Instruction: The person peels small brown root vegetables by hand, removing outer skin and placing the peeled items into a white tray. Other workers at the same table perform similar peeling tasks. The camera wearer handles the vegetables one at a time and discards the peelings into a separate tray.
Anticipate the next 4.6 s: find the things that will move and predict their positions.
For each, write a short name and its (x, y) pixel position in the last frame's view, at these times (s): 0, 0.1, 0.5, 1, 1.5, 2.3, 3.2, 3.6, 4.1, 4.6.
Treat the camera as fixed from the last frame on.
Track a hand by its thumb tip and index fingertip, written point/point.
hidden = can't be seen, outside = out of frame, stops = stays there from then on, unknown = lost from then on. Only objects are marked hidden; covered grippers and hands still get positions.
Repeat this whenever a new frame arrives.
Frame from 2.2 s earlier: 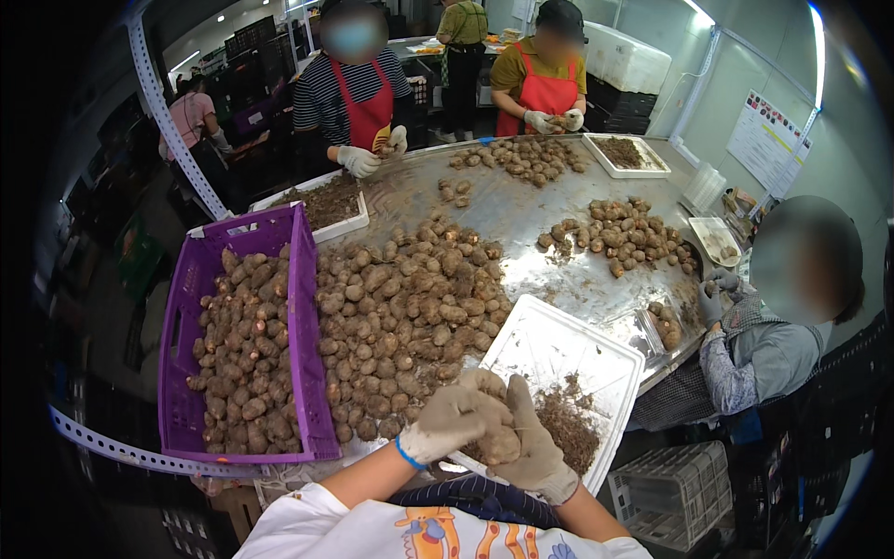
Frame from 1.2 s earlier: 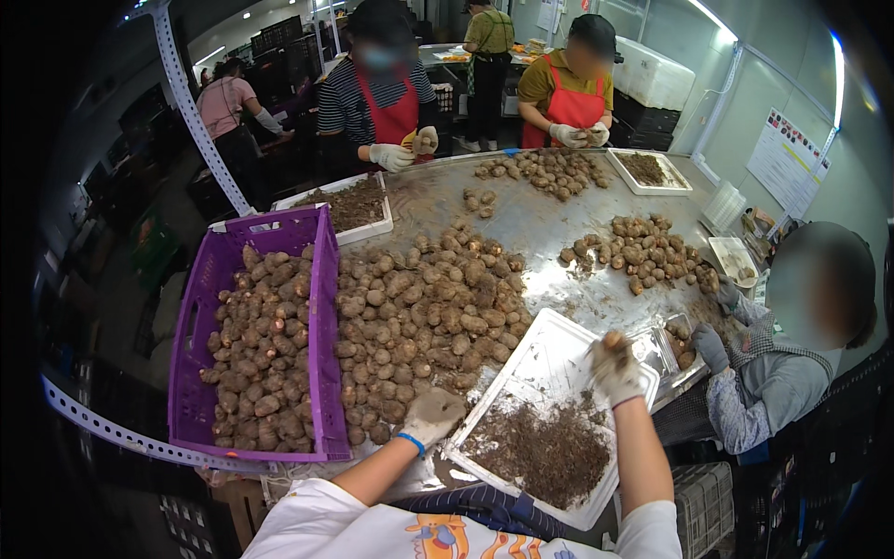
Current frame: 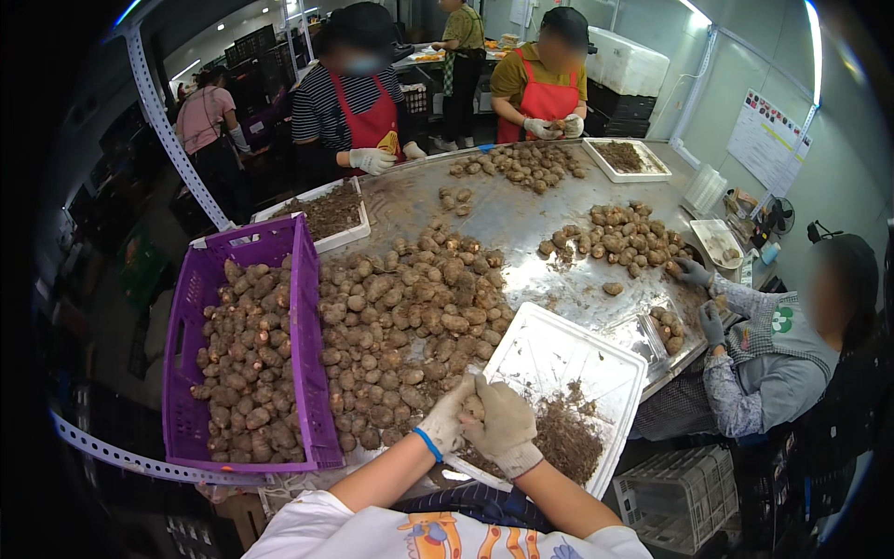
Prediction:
small brown taro root: (472, 408) (477, 416) (485, 423) (486, 427) (488, 428) (492, 432) (485, 429) (495, 432) (489, 418) (492, 407)
left hand: (466, 371)/(486, 383) (473, 383)/(489, 393) (482, 390)/(490, 408) (474, 383)/(480, 391) (489, 392)/(490, 403) (507, 423)/(491, 419) (501, 446)/(496, 427) (494, 432)/(500, 407) (465, 397)/(494, 391) (495, 398)/(500, 415)
right hand: (465, 414)/(481, 376) (472, 414)/(484, 389) (488, 412)/(493, 393) (483, 435)/(504, 382) (485, 437)/(495, 385) (487, 433)/(509, 377) (491, 433)/(505, 380) (495, 432)/(524, 381) (492, 417)/(498, 388) (497, 392)/(494, 391)

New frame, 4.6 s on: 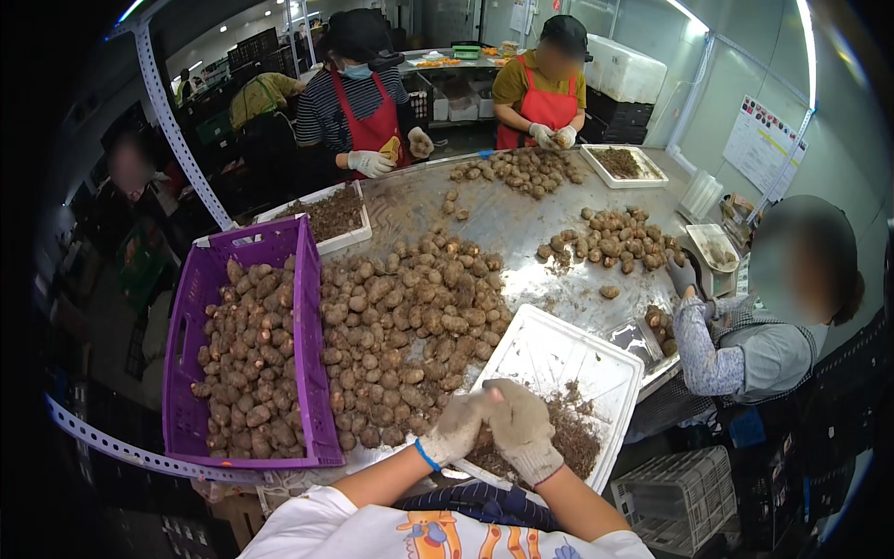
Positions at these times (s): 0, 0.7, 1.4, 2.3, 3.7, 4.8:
small brown taro root: (490, 402) (488, 417) (475, 422) (483, 414) stops
left hand: (493, 394)/(499, 411) (468, 372)/(496, 392) (462, 368)/(510, 397) (476, 387)/(502, 401) (485, 390)/(515, 418) (482, 387)/(508, 411)
right hand: (495, 387)/(493, 387) (478, 417)/(503, 367) (491, 441)/(498, 415) (505, 429)/(512, 413) (518, 414)/(524, 398) (520, 412)/(517, 400)

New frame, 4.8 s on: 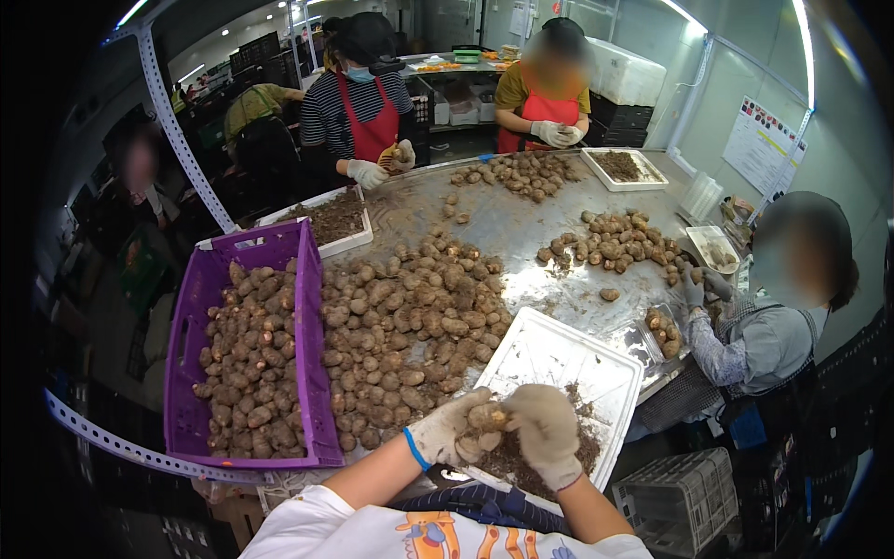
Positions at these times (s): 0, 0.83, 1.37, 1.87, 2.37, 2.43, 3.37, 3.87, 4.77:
small brown taro root: (487, 418) (502, 422) (493, 419) (523, 418) (598, 336) hidden hidden hidden hidden
small brown taro root: hidden hidden hidden hidden hidden hidden (479, 411) (507, 435) (523, 440)
left hand: (482, 388)/(508, 412) (502, 434)/(506, 404) (475, 406)/(492, 407) (507, 424)/(513, 404) (444, 427)/(440, 429) (425, 421)/(423, 421) (473, 388)/(480, 396) (503, 422)/(503, 421) (516, 415)/(508, 424)
right hand: (519, 413)/(516, 401) (531, 422)/(520, 405) (517, 427)/(522, 396) (524, 427)/(518, 421) (614, 332)/(602, 336) (634, 312)/(614, 313) (485, 391)/(488, 397) (501, 404)/(488, 415) (527, 399)/(515, 409)

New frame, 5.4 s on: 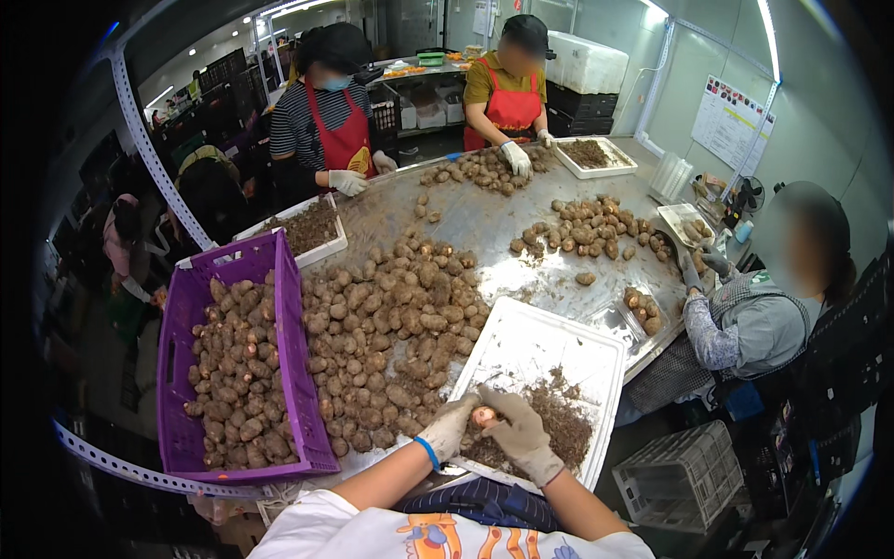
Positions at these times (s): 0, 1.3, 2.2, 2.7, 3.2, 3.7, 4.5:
left hand: (474, 397)/(484, 406) (474, 395)/(488, 410) (491, 419)/(496, 401) (487, 406)/(493, 396) (487, 411)/(492, 398) (486, 412)/(490, 401) (476, 403)/(480, 393)
right hand: (490, 410)/(488, 388) (513, 403)/(505, 391) (485, 428)/(480, 403) (490, 429)/(499, 387) (490, 423)/(507, 383) stops

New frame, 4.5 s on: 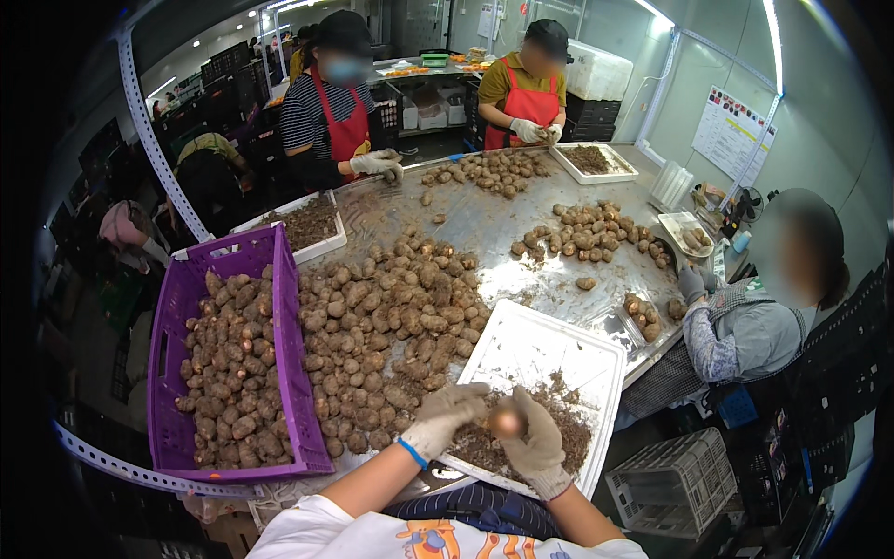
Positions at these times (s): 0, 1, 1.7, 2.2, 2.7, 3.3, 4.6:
small brown taro root: (504, 421) (506, 415) (504, 414) (600, 312) hidden hidden hidden
left hand: (480, 406)/(483, 396) (476, 416)/(483, 411) (490, 430)/(483, 406) (414, 409)/(416, 406) (417, 380)/(413, 359) (471, 397)/(476, 399) (489, 396)/(482, 414)
right hand: (497, 429)/(519, 388) (503, 427)/(506, 396) (514, 401)/(495, 393) (618, 320)/(588, 312) (499, 394)/(480, 390) (492, 389)/(485, 401) (501, 400)/(489, 401)

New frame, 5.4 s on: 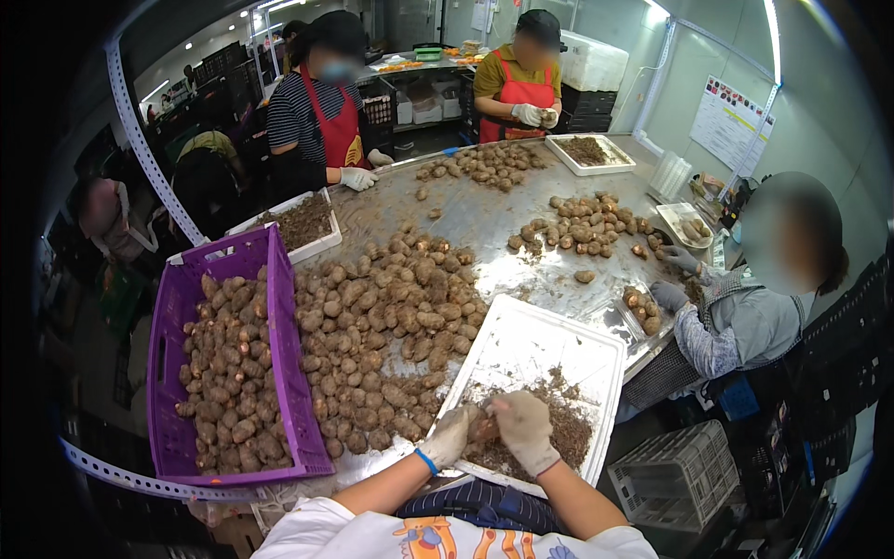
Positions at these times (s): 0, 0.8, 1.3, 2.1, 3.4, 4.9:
left hand: (472, 401)/(484, 414) (471, 394)/(467, 414) (451, 394)/(476, 403) (461, 393)/(481, 410) (477, 400)/(480, 423) (482, 405)/(481, 413)
right hand: (495, 399)/(492, 396) (486, 404)/(479, 394) (484, 421)/(475, 395) (485, 426)/(477, 407) (504, 388)/(496, 390) (497, 400)/(487, 394)

